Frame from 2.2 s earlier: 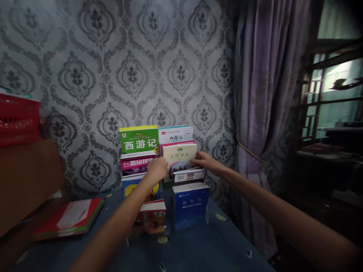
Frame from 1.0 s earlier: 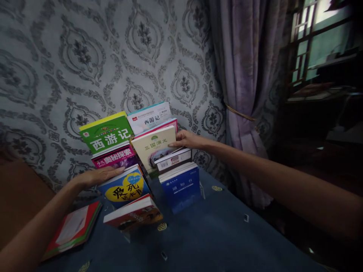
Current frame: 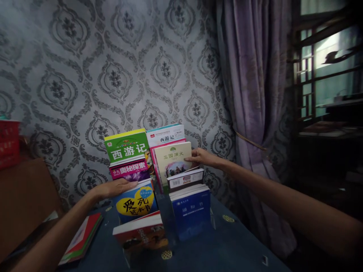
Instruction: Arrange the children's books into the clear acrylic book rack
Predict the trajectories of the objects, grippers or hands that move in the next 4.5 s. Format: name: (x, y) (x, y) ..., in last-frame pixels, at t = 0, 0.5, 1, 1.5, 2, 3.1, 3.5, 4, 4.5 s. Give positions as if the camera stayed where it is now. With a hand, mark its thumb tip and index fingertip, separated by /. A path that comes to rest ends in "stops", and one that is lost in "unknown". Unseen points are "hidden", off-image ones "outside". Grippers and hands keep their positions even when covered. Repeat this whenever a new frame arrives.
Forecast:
pink hidden-pictures book: (154, 154) (154, 154) (154, 154) (154, 154) (170, 144) (173, 147) stops
left hand: (138, 182)/(134, 192) (155, 177)/(155, 179) (157, 176)/(158, 178) (157, 170)/(157, 176) (156, 171)/(155, 176) unknown
right hand: (185, 160)/(185, 163) (180, 162)/(182, 164) (182, 162)/(185, 162) (182, 165)/(182, 164) (183, 161)/(187, 155) (189, 156)/(186, 156) (187, 157)/(187, 157) stops

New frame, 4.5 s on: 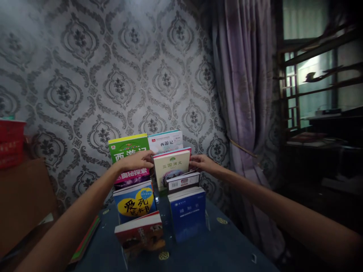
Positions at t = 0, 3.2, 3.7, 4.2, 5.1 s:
pink hidden-pictures book: (173, 152) hidden (174, 152) (174, 151) (176, 137)
left hand: (154, 166)/(159, 160) (162, 199)/(167, 186) (150, 162)/(155, 157) (150, 139)/(151, 138) (153, 149)/(155, 142)

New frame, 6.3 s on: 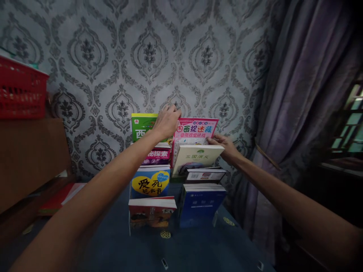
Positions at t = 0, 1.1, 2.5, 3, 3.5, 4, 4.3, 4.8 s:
left hand: (176, 119)/(179, 119) (178, 122)/(175, 118) (178, 123)/(177, 116) (165, 125)/(163, 117) (137, 125)/(133, 117) (111, 195)/(112, 187) (116, 181)/(117, 173) (172, 168)/(174, 157)
right hand: (206, 138)/(204, 138) (209, 135)/(204, 133) (218, 122)/(218, 125) (212, 126)/(210, 125) (232, 139)/(217, 142) (218, 144)/(208, 150) (213, 136)/(205, 142) (210, 153)/(205, 158)

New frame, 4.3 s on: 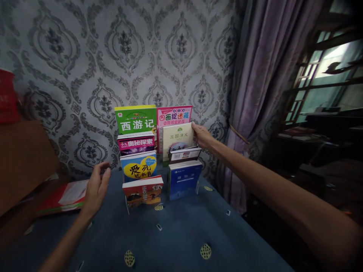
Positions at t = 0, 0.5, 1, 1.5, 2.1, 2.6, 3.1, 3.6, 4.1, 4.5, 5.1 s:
left hand: (109, 168)/(110, 163) (154, 150)/(155, 141) (178, 156)/(179, 151) (175, 156)/(177, 156) (165, 155)/(168, 155) (123, 142)/(125, 146) (118, 146)/(122, 148) (125, 189)/(129, 190) (126, 184)/(129, 190) stops
right hand: (190, 121)/(185, 127) (189, 136)/(186, 140) (201, 143)/(196, 147) (194, 150)/(193, 152) (198, 144)/(196, 146) (150, 138)/(149, 131) (149, 141)/(152, 133) (154, 184)/(153, 181) (152, 177)/(152, 180) (150, 180)/(152, 175) (149, 187)/(158, 172)

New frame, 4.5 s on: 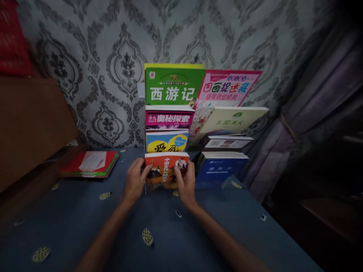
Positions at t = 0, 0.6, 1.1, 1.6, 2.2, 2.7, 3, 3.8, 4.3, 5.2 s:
orange illustrated book: (165, 172) (164, 170) (164, 170) (165, 170) (166, 168) (163, 169) (164, 171) (166, 177) (170, 184) (170, 184)
red hidden-pictures book: (90, 162) (90, 162) (90, 162) (90, 162) (90, 162) (87, 162) (88, 164) (90, 183) (118, 262) (129, 234)
left hand: (150, 164)/(148, 169) (151, 166)/(148, 169) (151, 168)/(149, 162) (150, 173)/(146, 162) (130, 166)/(131, 162) (109, 171)/(101, 165) (109, 174)/(102, 167) (95, 209)/(99, 199) outside/(150, 265) (99, 230)/(113, 218)
right hand: (177, 165)/(179, 160) (173, 172)/(189, 158) (173, 175)/(180, 162) (167, 183)/(172, 168) (162, 188)/(155, 177) (163, 189)/(156, 181) (166, 191)/(158, 185) (165, 196)/(157, 193) (147, 230)/(138, 223) (139, 254)/(142, 215)

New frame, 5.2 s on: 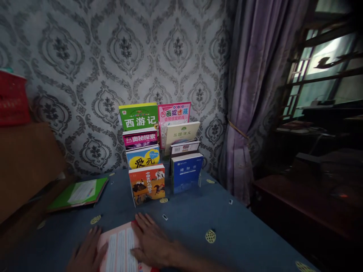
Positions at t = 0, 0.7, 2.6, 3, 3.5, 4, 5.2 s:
red hidden-pictures book: (122, 251) (117, 263) (133, 243) (133, 254) outside outside (138, 249)
left hand: (90, 259)/(105, 243) (105, 256)/(106, 243) (109, 218)/(112, 221) (108, 224)/(106, 218) (109, 250)/(111, 242) (107, 252)/(109, 234) unknown
right hand: (129, 256)/(131, 225) outside/(133, 251) (153, 227)/(148, 226) (150, 227)/(146, 227) (154, 231)/(153, 228) (116, 250)/(114, 236) (147, 224)/(141, 212)

